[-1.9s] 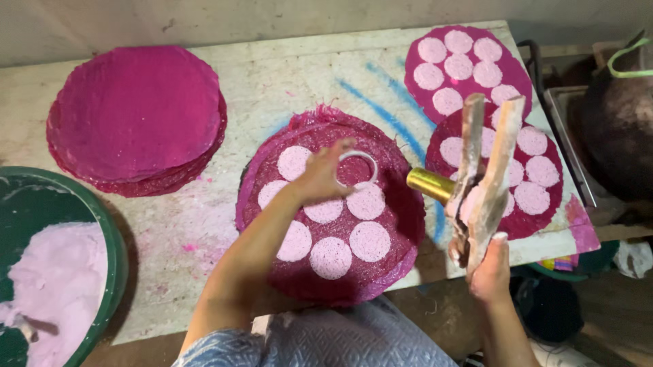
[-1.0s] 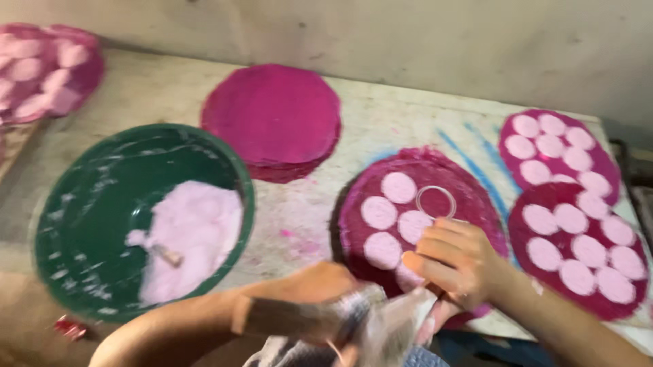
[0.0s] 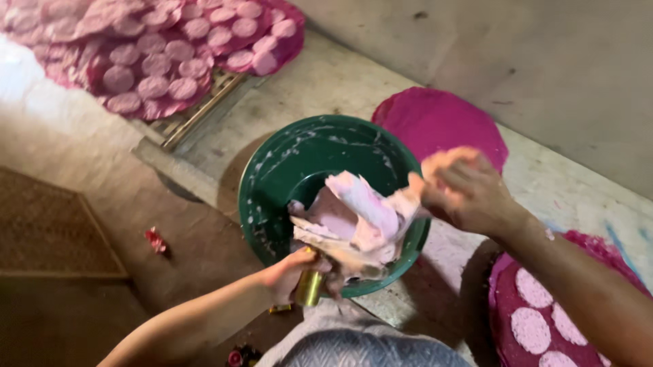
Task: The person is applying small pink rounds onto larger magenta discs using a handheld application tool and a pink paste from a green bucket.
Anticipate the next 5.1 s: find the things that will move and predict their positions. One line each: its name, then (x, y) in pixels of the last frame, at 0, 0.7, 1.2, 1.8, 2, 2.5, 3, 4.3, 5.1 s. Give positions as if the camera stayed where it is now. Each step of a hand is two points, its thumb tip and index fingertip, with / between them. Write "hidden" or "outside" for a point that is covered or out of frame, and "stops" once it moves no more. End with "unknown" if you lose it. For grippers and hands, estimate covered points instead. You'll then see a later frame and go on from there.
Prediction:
wooden hand press with brass cylinder: (342, 240) (251, 193) (303, 199) (322, 199) (322, 194) (316, 176) (293, 172) (288, 162) (292, 149)
long flat spatula: (349, 232) (372, 217) (402, 199) (428, 211) (421, 207) (380, 205) (359, 179) (353, 213) (356, 172)
left hand: (312, 256)/(337, 254) (268, 211)/(251, 180) (293, 235)/(309, 203) (314, 229)/(324, 215) (314, 227)/(323, 214) (322, 181)/(310, 164) (312, 180)/(291, 150) (308, 170)/(300, 172) (309, 161)/(255, 123)
right hand: (425, 200)/(418, 185) (415, 223)/(409, 215) (420, 219)/(412, 196) (430, 227)/(430, 200) (426, 226)/(424, 200) (410, 215)/(395, 204) (400, 217)/(375, 180) (371, 230)/(364, 244) (383, 210)/(380, 192)

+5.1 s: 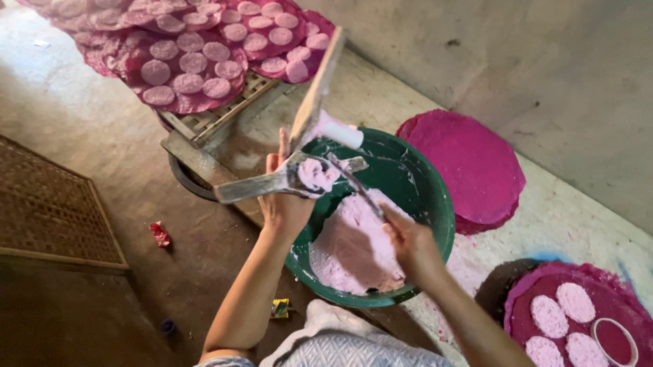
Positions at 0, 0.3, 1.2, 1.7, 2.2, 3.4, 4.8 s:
wooden hand press with brass cylinder: (309, 163) (304, 160) (289, 185) (437, 260) outside outside outside
thin white ring mold: (615, 342) (615, 342) (615, 342) (615, 342) (615, 342) (568, 349) (496, 336)
long flat spatula: (362, 192) (343, 224) (342, 210) (322, 239) stops
dark magenta sheet with pink rounds: (582, 326) (582, 326) (582, 326) (582, 326) (582, 326) outside (535, 359)
stack of magenta sheets with faint gold print: (580, 328) (580, 328) (580, 328) (580, 328) (580, 328) outside (530, 363)
left hand: (323, 177)/(277, 134) (321, 173)/(276, 131) (294, 189)/(285, 177) (385, 276)/(402, 243) outside/(528, 352) (485, 321)/(484, 311) (554, 256)/(598, 274)
right hand: (388, 232)/(387, 214) (371, 254)/(356, 228) (401, 252)/(382, 223) (533, 252)/(527, 185) outside outside outside

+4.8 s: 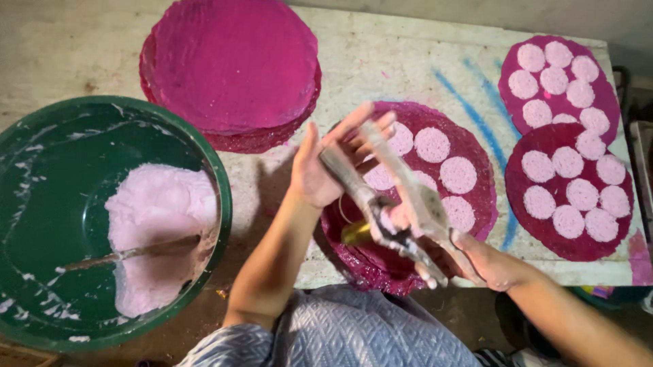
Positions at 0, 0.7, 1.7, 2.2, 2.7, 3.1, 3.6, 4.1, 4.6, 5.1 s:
wooden hand press with brass cylinder: (403, 214) (366, 186) (381, 176) (380, 169) (410, 170) (485, 201) (508, 218) (516, 225) (516, 228) (506, 223)
thin white ring mold: (354, 207) (354, 207) (354, 207) (354, 207) (354, 207) (354, 207) (363, 202) (390, 237) (387, 234) (364, 202)
left hand: (302, 133)/(363, 116) (268, 135)/(283, 137) (292, 124)/(306, 126) (291, 107)/(314, 111) (356, 177)/(348, 158) (353, 204)/(364, 186) (381, 227)/(364, 175) (404, 264)/(398, 204) (344, 236)/(317, 201) (337, 166)/(330, 146)
right hand: (458, 230)/(418, 248) (401, 190)/(417, 226) (413, 185)/(427, 216) (410, 181)/(408, 194) (442, 194)/(421, 194) (505, 244)/(465, 204) (530, 265)/(504, 211) (533, 273)/(500, 225) (540, 277)/(501, 232) (534, 273)/(499, 215)

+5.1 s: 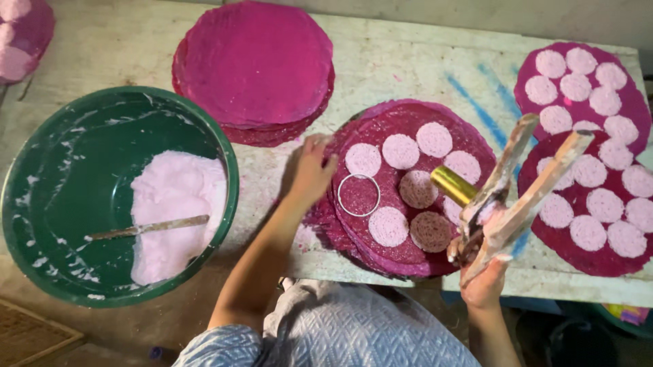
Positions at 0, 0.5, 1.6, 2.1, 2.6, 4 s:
wooden hand press with brass cylinder: (492, 214) (490, 210) (350, 179) (352, 167) (359, 171) (465, 191)
left hand: (333, 160)/(328, 141) (345, 182)/(342, 177) (270, 140)/(289, 150) (269, 122)/(288, 137) (285, 127)/(303, 140) (359, 221)/(346, 174)
right hand: (515, 261)/(489, 208) (507, 259)/(478, 219) (388, 181)/(412, 213) (385, 174)/(395, 192) (396, 173)/(405, 194) (493, 218)/(454, 219)

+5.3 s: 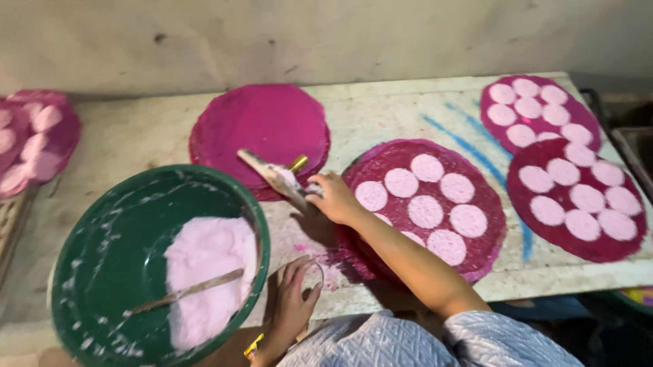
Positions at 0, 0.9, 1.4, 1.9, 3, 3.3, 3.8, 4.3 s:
wooden hand press with brass cylinder: (283, 180) (287, 181) (287, 181) (287, 181) (287, 181) (266, 176) (187, 184) (109, 289)
dark magenta sheet with pink rounds: (421, 211) (416, 216) (433, 216) (553, 198) (587, 212) (587, 212) (587, 212) hidden
left hand: (320, 285)/(313, 261) (351, 219)/(351, 208) (359, 210)/(359, 204) (457, 162)/(461, 155) (331, 236)/(328, 231) (306, 278)/(302, 266) (172, 259)/(124, 225) (177, 274)/(172, 241)
right hand: (311, 198)/(314, 181) (484, 196)/(488, 193) (493, 183)/(495, 183) (626, 199)/(624, 197) (380, 196)/(376, 180) (286, 190)/(290, 179) (253, 221)/(249, 208) (138, 264)/(84, 262)

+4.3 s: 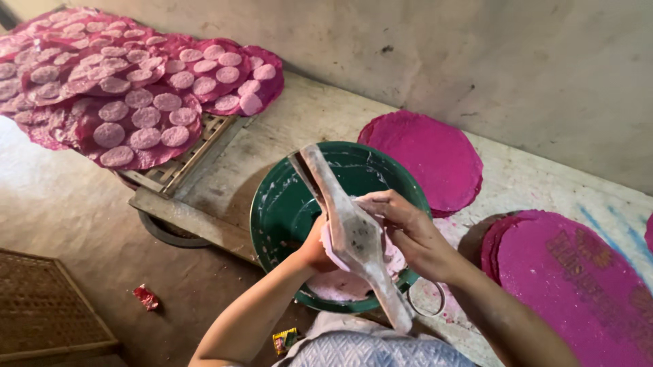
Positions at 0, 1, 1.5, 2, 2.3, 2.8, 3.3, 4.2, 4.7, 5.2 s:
wooden hand press with brass cylinder: (353, 236) (305, 190) (325, 182) (328, 185) (290, 173) (344, 209) (383, 294) (337, 232) stops
left hand: (367, 250)/(367, 221) (316, 198)/(303, 189) (329, 189)/(321, 173) (312, 177)/(308, 178) (301, 186)/(299, 172) (349, 240)/(332, 198) (378, 277)/(388, 266) (337, 267)/(353, 247) (332, 268)/(346, 242) (329, 270)/(344, 251)
right hand: (388, 229)/(361, 208) (376, 221)/(361, 214) (352, 218)/(339, 178) (348, 234)/(335, 201) (370, 223)/(354, 195) (381, 236)/(371, 218) (411, 295)/(417, 287) (406, 226)/(395, 230) (427, 223)/(386, 230) (416, 230)/(385, 234)

